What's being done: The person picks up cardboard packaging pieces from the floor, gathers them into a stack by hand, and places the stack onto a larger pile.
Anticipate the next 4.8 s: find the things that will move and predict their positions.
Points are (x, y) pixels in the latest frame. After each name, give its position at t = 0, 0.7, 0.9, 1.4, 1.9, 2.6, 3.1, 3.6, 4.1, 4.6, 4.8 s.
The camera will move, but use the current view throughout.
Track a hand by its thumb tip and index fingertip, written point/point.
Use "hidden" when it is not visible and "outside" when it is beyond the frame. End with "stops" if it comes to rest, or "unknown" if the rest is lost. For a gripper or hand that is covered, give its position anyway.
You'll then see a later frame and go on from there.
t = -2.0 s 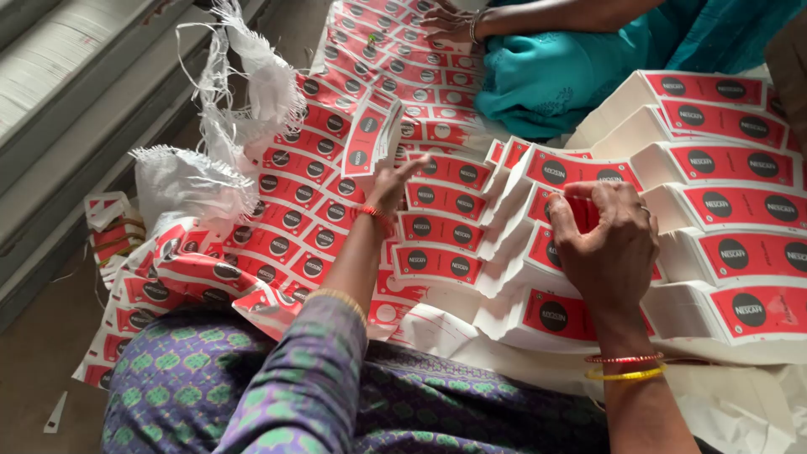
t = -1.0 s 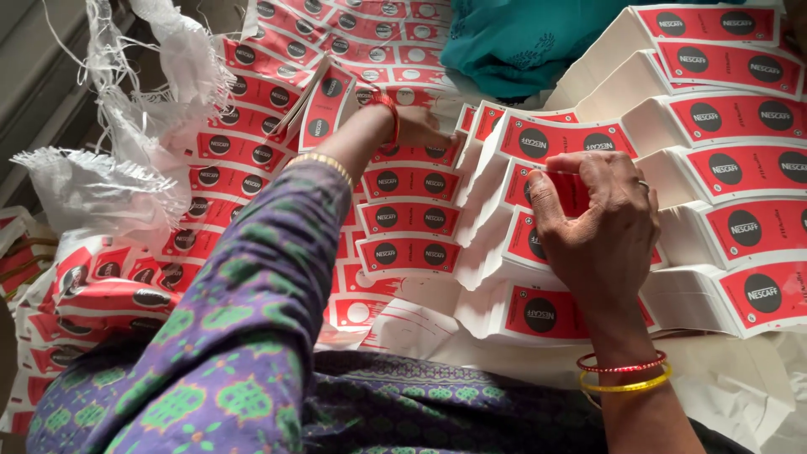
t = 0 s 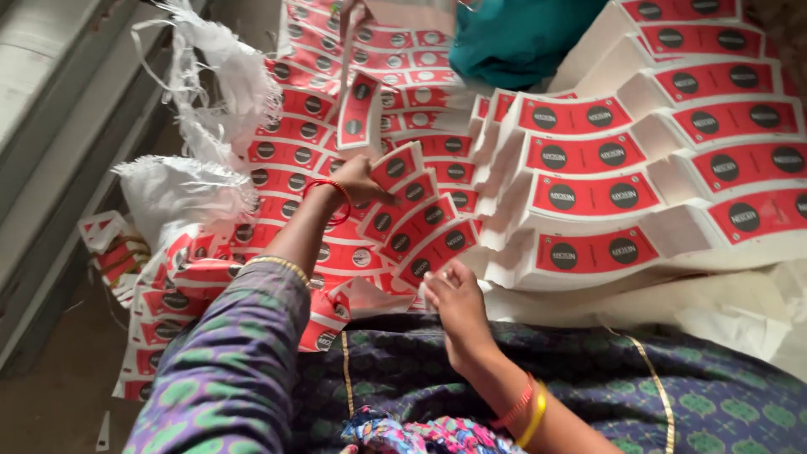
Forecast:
bunch of red Nescafe cup blanks: (414, 217) (417, 225) (373, 286) outside outside outside outside outside outside outside outside
left hand: (394, 204)/(389, 180) (386, 204)/(372, 171) (331, 244)/(313, 204) (262, 442)/(258, 440) (266, 440)/(281, 425) (280, 422)/(272, 407) (240, 433)/(257, 403) (261, 413)/(271, 391) (230, 427)/(264, 421) (240, 427)/(266, 403) (243, 434)/(260, 412)
right hand: (432, 268)/(446, 250) (439, 236)/(434, 232) (414, 237)/(415, 217) (307, 368)/(306, 338) (325, 333)/(323, 319) (271, 403)/(286, 303) (347, 323)/(335, 306) (306, 388)/(307, 370) (354, 362)/(322, 356) (328, 385)/(324, 362) (307, 435)/(306, 391)

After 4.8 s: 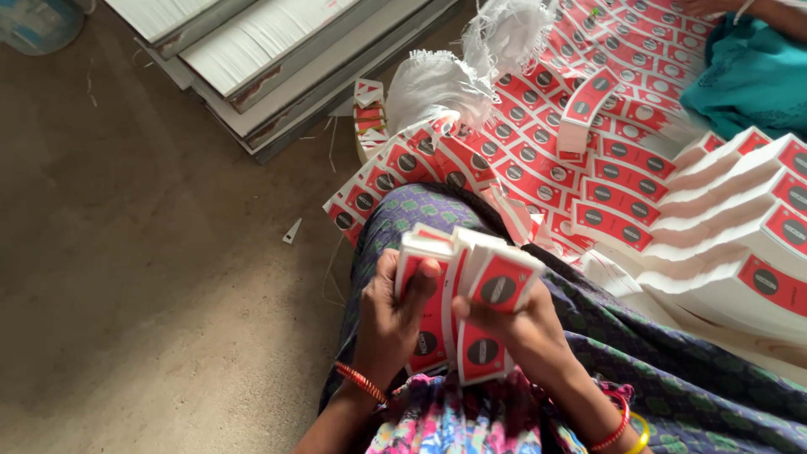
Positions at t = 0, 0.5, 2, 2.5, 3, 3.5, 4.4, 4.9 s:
bunch of red Nescafe cup blanks: (460, 305) (464, 317) (479, 354) (471, 319) (458, 268) (412, 321) (536, 83) (530, 61)
left hand: (430, 267)/(424, 268) (423, 265)/(437, 276) (433, 244)/(446, 264) (453, 297)/(459, 258) (445, 284)/(454, 200) (443, 317)/(419, 252) (521, 103)/(522, 112) (498, 85)/(499, 89)
right hand: (459, 304)/(459, 277) (489, 308)/(471, 275) (505, 338)/(500, 304) (456, 264)/(474, 233) (478, 310)/(493, 200) (420, 350)/(386, 268) (774, 201)/(776, 195) (771, 209)/(787, 206)

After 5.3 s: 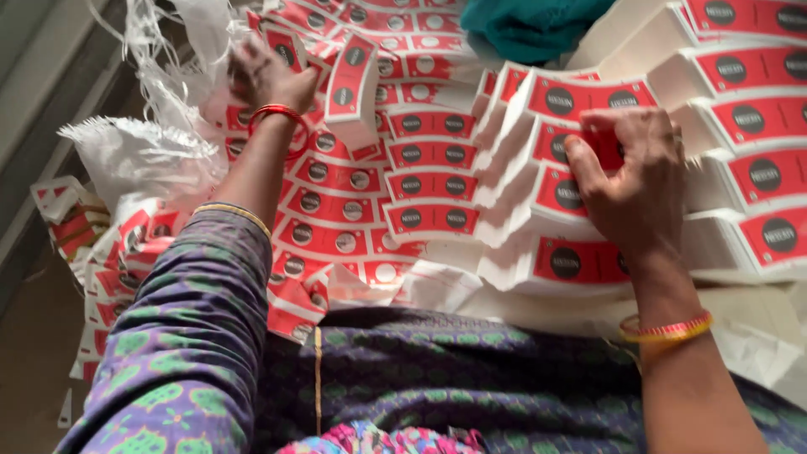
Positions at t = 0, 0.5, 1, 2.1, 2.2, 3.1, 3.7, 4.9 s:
bunch of red Nescafe cup blanks: (285, 53) (301, 88) stops
bunch of red Nescafe cup blanks: (431, 173) (435, 166) (442, 157) (444, 162) (445, 160) (397, 201) (369, 230) outside
left hand: (309, 74)/(268, 44) (441, 141)/(437, 90) (456, 130)/(438, 101) (456, 138)/(446, 106) (455, 137)/(445, 105) (374, 170)/(363, 149) (359, 206)/(338, 187) (215, 444)/outside
right hand: (574, 143)/(590, 132) (577, 139)/(592, 127) (578, 132)/(596, 109) (584, 140)/(594, 119) (586, 139)/(596, 118) (614, 134)/(650, 116) (419, 231)/(450, 191) (300, 326)/(312, 301)

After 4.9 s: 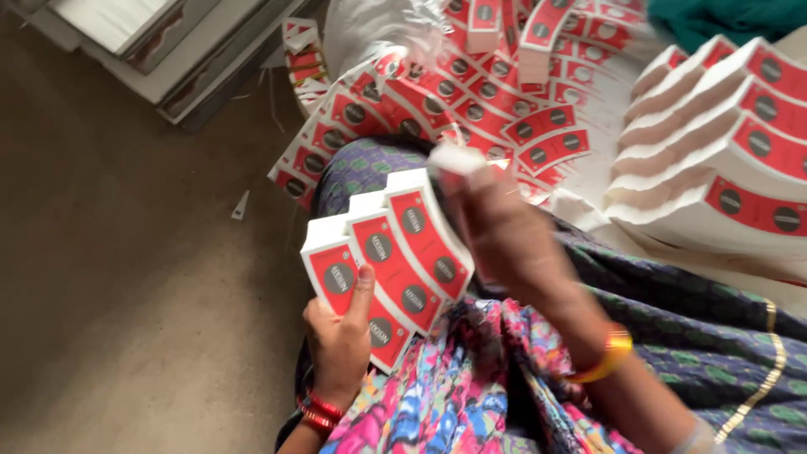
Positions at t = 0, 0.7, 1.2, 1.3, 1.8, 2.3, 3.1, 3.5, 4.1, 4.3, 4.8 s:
bunch of red Nescafe cup blanks: (391, 259) (427, 236) (384, 254) (379, 251) (425, 226) (459, 256) (465, 257) (460, 257) (470, 267) (588, 249) (412, 218)
left hand: (365, 270)/(370, 302) (409, 261)/(411, 263) (336, 258)/(355, 243) (335, 249)/(352, 233) (387, 214)/(390, 198) (388, 215)/(405, 220) (403, 209)/(412, 214) (419, 214)/(412, 219) (418, 222)/(411, 218) (339, 204)/(360, 199) (371, 203)/(386, 167)
right hand: (461, 202)/(469, 189) (435, 224)/(451, 195) (565, 159)/(529, 151) (571, 145)/(533, 143) (434, 192)/(432, 178) (497, 203)/(466, 181) (467, 241)/(481, 142) (465, 250)/(492, 167) (496, 249)/(503, 174) (565, 193)/(519, 166) (388, 175)/(402, 125)

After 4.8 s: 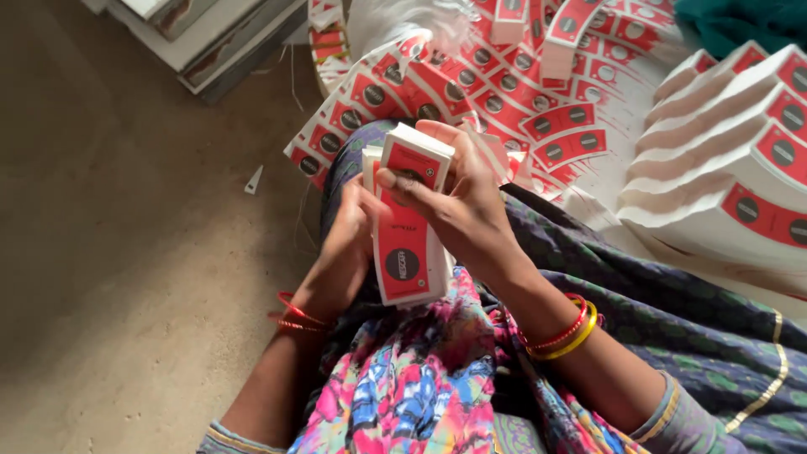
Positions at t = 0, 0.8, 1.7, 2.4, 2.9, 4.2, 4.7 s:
bunch of red Nescafe cup blanks: (410, 221) (338, 195) (389, 222) (372, 247) (400, 247) (432, 142) (576, 98)
thin pair of red Nescafe cup blanks: (564, 135) (580, 132) (528, 261) (536, 210) (439, 222) hidden hidden
left hand: (370, 201)/(390, 168) (396, 234)/(384, 175) (435, 207)/(438, 192) (412, 203)/(427, 200) (460, 237)/(428, 159) (441, 219)/(409, 132) (561, 116)/(566, 124)
right hand: (389, 175)/(409, 128) (583, 135)/(612, 113) (554, 192)/(533, 153) (525, 169)/(522, 90) (455, 207)/(445, 98) (578, 189)/(610, 110) (783, 160)/(791, 150)

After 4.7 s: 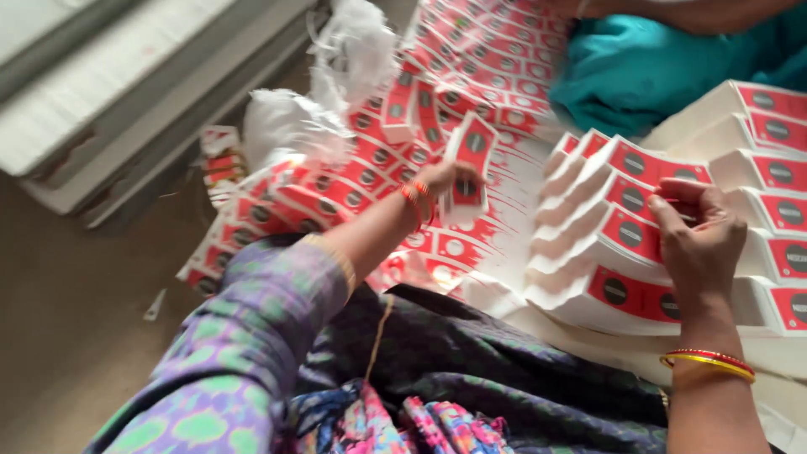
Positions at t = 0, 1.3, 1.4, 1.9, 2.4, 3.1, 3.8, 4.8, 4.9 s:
bunch of red Nescafe cup blanks: (469, 166) (501, 101) stops
left hand: (474, 171)/(480, 178) (578, 150)/(565, 137) (583, 147)/(571, 134) (608, 202)/(580, 163) (575, 192)/(573, 177) (605, 296)/(576, 265) (624, 295)/(561, 256) (611, 277)/(647, 195) (615, 275)/(659, 212)
right hand: (662, 200)/(668, 189) (686, 190)/(688, 175) (685, 187)/(687, 172) (735, 194)/(728, 185) (635, 222)/(630, 218) (642, 244)/(630, 240) (712, 232)/(727, 218) (691, 236)/(712, 218) (694, 237)/(714, 219)

